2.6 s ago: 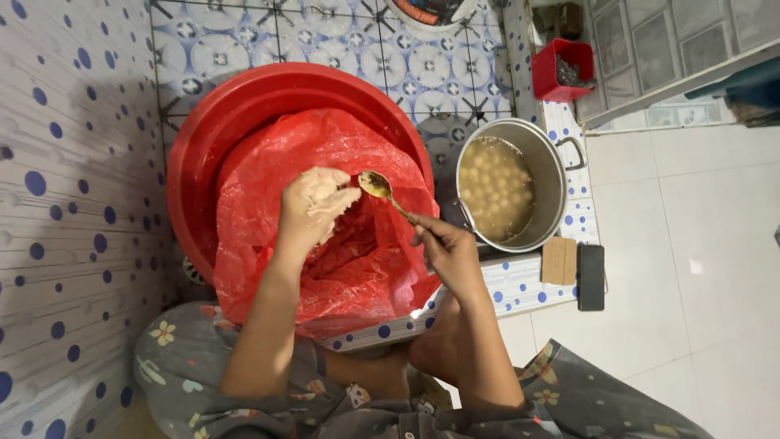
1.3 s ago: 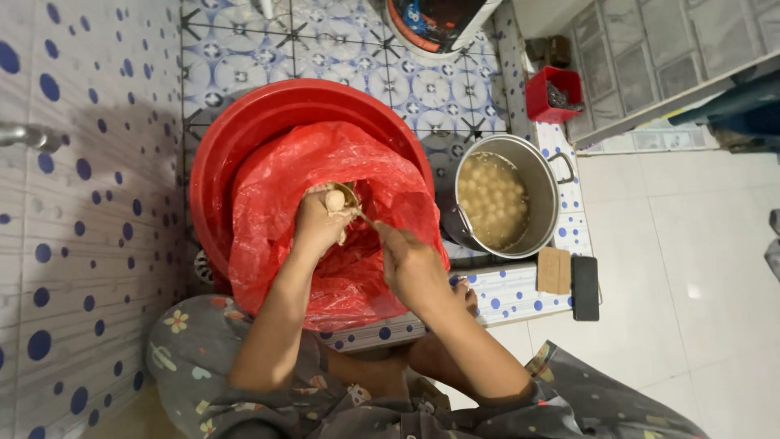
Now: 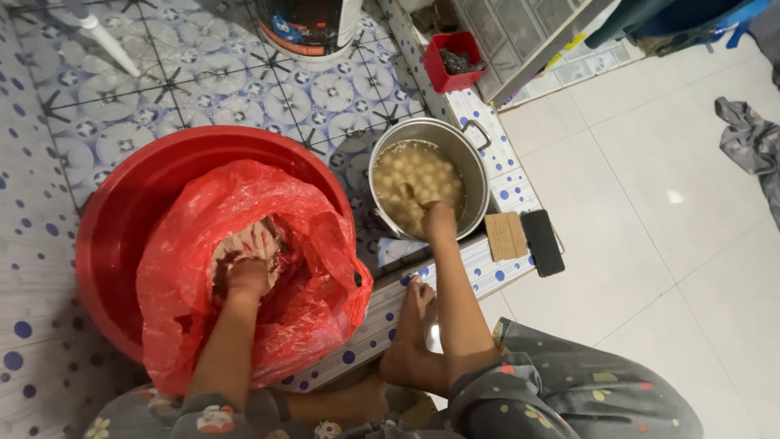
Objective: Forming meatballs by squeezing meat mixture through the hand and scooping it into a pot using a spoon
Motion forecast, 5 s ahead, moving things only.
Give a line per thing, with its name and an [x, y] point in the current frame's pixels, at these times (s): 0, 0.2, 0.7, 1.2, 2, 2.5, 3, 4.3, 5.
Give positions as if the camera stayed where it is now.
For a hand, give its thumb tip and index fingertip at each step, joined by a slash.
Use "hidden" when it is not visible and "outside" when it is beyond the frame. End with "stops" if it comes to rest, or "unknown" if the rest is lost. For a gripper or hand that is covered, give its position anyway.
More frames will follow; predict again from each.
gold metal spoon: [418, 202] [421, 201] [435, 192] [307, 217] [306, 229] [300, 233] [295, 233] [310, 239] [440, 189]
handful of pale meat mixture: [247, 245] [251, 244] [250, 272] [256, 274] [273, 261] [247, 265] [248, 266] [264, 252] [256, 254]
pale round meatball: hidden hidden hidden hidden hidden hidden [236, 256] [285, 228] hidden
left hand: [264, 280]/[261, 274] [269, 285]/[260, 271] [239, 265]/[250, 255] [248, 253]/[242, 251] [279, 238]/[273, 231] [240, 241]/[245, 254] [260, 249]/[250, 259] [285, 245]/[281, 246] [277, 285]/[273, 270]
right hand: [425, 212]/[421, 205] [429, 214]/[423, 206] [441, 208]/[439, 200] [338, 239]/[330, 227] [331, 248]/[325, 237] [324, 253]/[317, 241] [326, 255]/[316, 243] [341, 252]/[333, 245] [448, 209]/[444, 205]

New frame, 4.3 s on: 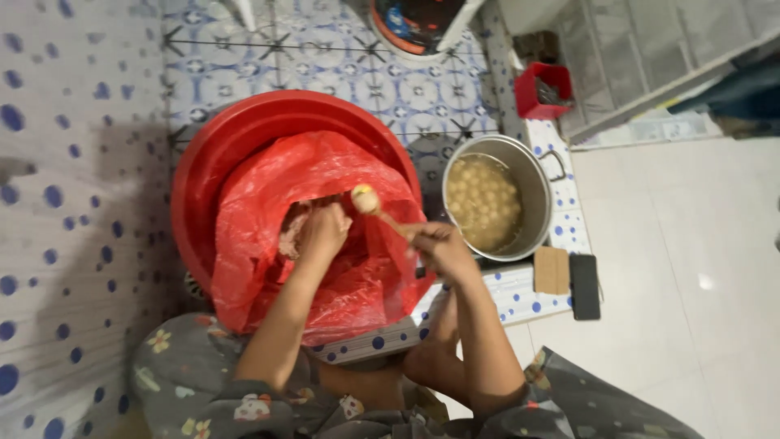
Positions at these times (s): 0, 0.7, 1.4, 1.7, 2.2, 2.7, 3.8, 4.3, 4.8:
gold metal spoon: [385, 218] [501, 207] [427, 199] [398, 230] [377, 240] [397, 240] [354, 214] [356, 238] [479, 233]
handful of pale meat mixture: [327, 219] [308, 221] [311, 223] [318, 233] [317, 234] [323, 230] [325, 222] [315, 220] [315, 227]
pale round meatball: hidden hidden hidden hidden hidden hidden [320, 211] [333, 222] [467, 213]
left hand: [348, 219]/[343, 219] [320, 255]/[319, 241] [325, 206]/[317, 190] [334, 217]/[321, 207] [333, 207]/[323, 203] [340, 216]/[330, 216] [345, 221]/[333, 219] [338, 227]/[337, 222] [341, 243]/[329, 213]
right hand: [412, 238]/[404, 230] [504, 227]/[500, 223] [438, 229]/[438, 218] [413, 259]/[411, 242] [398, 270]/[394, 252] [416, 269]/[413, 253] [391, 251]/[375, 232] [379, 262]/[368, 250] [487, 246]/[485, 240]

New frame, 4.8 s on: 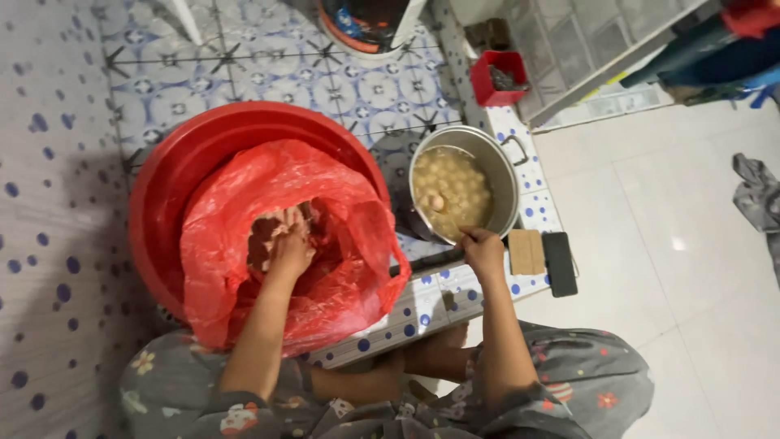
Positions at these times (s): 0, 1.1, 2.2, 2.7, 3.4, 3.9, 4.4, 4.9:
gold metal spoon: [450, 221] [419, 199] [391, 206] [390, 207] [388, 207] [362, 207] [308, 225] [367, 231]
pale round meatball: hidden hidden hidden [279, 225] [274, 222] [278, 221] [281, 221] [345, 214]
left hand: [314, 247]/[298, 218] [292, 215]/[286, 208] [305, 223]/[290, 226] [308, 234]/[291, 225] [300, 222]/[294, 225] [306, 219]/[298, 215] [316, 225]/[304, 222] [308, 237]/[303, 226]
right hand: [459, 233]/[457, 227] [435, 223]/[434, 211] [410, 232]/[406, 218] [409, 232]/[405, 219] [408, 234]/[405, 221] [388, 240]/[378, 224] [353, 255]/[333, 240] [393, 249]/[387, 239]

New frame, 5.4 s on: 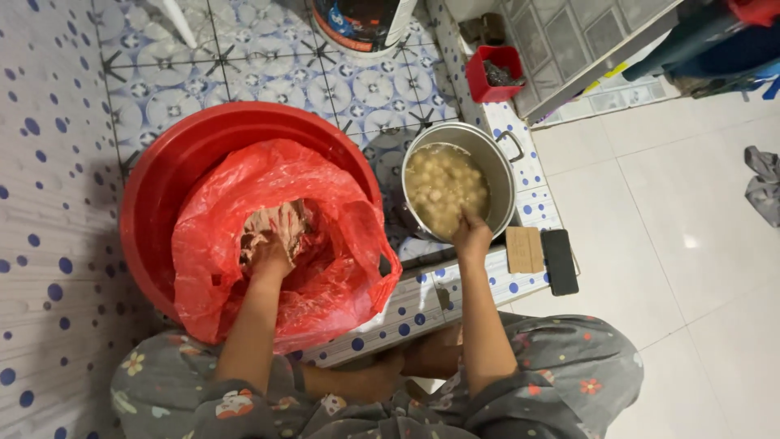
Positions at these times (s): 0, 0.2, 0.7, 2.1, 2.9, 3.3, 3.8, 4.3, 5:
gold metal spoon: [464, 210] [478, 187] [428, 191] [365, 253] [352, 239] [308, 232] [286, 235] [347, 238] [455, 210]
pale round meatball: hidden hidden hidden [251, 230] [258, 225] [260, 226] [262, 227] [323, 222] hidden
left hand: [290, 261]/[268, 232] [290, 262]/[274, 236] [292, 230]/[282, 226] [289, 223]/[277, 223] [291, 234]/[277, 227] [294, 228]/[278, 216] [293, 233]/[282, 232] [302, 228]/[296, 225] [288, 266]/[263, 247]
right hand: [462, 214]/[462, 205] [477, 209]/[481, 199] [435, 217]/[436, 209] [379, 278]/[376, 263] [370, 268]/[367, 252] [341, 263]/[324, 249] [326, 259]/[305, 246] [373, 257]/[368, 247] [467, 225]/[462, 218]

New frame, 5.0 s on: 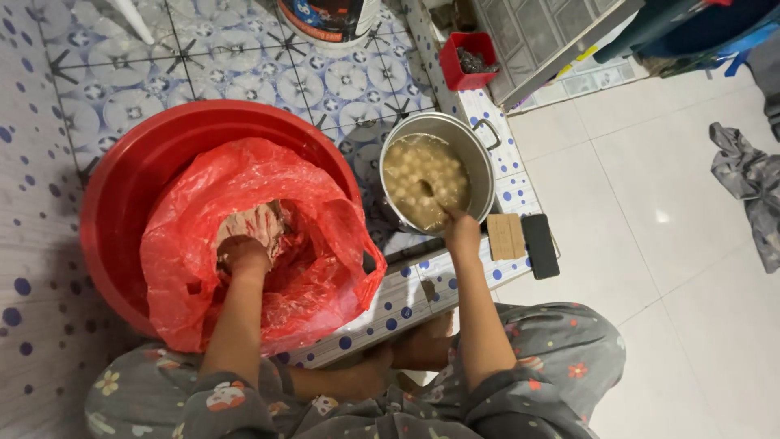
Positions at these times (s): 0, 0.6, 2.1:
gold metal spoon: [435, 200] [422, 186] [341, 224]
handful of pale meat mixture: [250, 234] [264, 241] [254, 243]
left hand: [268, 267]/[241, 249] [274, 225]/[267, 238] [260, 227]/[251, 222]
right hand: [447, 215]/[443, 208] [433, 202]/[428, 194] [361, 250]/[357, 236]

